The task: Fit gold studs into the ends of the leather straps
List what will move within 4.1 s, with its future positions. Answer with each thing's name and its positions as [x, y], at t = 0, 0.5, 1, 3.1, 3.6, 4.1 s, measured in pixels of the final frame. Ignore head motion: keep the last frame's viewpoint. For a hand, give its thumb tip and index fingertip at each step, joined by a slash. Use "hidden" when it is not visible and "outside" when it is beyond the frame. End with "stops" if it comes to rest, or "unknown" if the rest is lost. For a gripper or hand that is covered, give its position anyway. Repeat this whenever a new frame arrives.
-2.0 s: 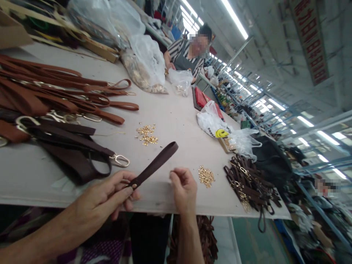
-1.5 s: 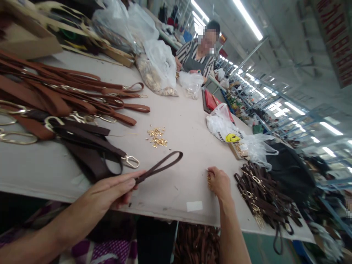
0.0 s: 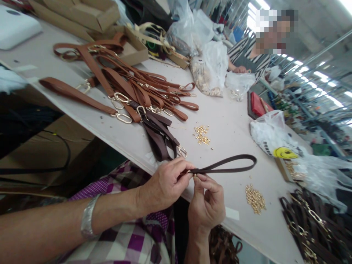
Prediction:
dark brown leather loop strap: [221, 166] [220, 171] hidden [207, 184] [323, 219] hidden
left hand: [188, 173]/[196, 171] [190, 180]/[199, 180] [191, 184]/[191, 180] [183, 187]/[188, 185] [165, 130]/[171, 123] [162, 123]/[166, 124]
right hand: [197, 181]/[198, 185] [202, 185]/[210, 185] [171, 168]/[166, 158] [187, 189]/[183, 182] [311, 209]/[303, 214] [231, 168]/[229, 164]

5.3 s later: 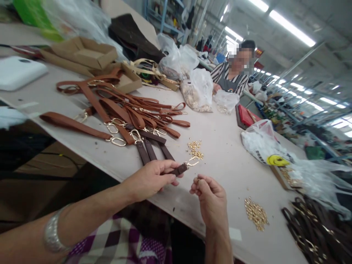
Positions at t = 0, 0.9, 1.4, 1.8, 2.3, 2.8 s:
dark brown leather strap with gold clasp: [178, 170] [184, 188] [196, 196] [194, 193] [188, 193] [186, 185]
left hand: [178, 178]/[187, 171] [179, 193]/[188, 183] [184, 201]/[196, 194] [189, 190]/[191, 200] [190, 199]/[189, 198] [187, 190]/[189, 191]
right hand: [199, 179]/[197, 177] [189, 192]/[192, 193] [194, 198]/[200, 199] [255, 188]/[252, 183] [250, 185]/[246, 181] [191, 196]/[193, 192]

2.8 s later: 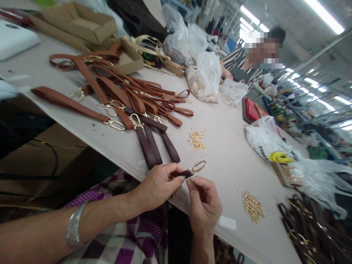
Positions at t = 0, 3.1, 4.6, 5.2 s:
tan leather strap with gold clasp: [74, 106] [82, 107] [160, 183] [189, 195]
left hand: [186, 179]/[188, 180] [92, 116]/[95, 118] [165, 184]/[178, 183] [177, 193]/[188, 187]
right hand: [190, 186]/[193, 182] [194, 156]/[191, 148] [170, 187]/[168, 185] [192, 195]/[199, 190]

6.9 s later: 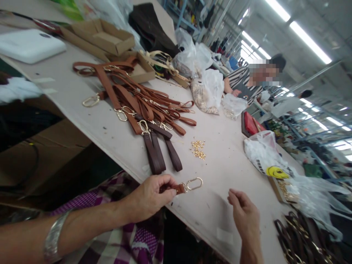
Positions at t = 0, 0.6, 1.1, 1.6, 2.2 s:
tan leather strap with gold clasp: [176, 188] [179, 189] [181, 194] [180, 198] [182, 194]
left hand: [177, 192]/[179, 194] [175, 191]/[181, 193] [176, 196]/[183, 198] [184, 204]/[181, 206] [186, 198]/[183, 204]
right hand: [231, 194]/[229, 192] [183, 199]/[181, 193] [184, 200]/[186, 198] [184, 204]/[191, 199] [184, 207]/[182, 199]

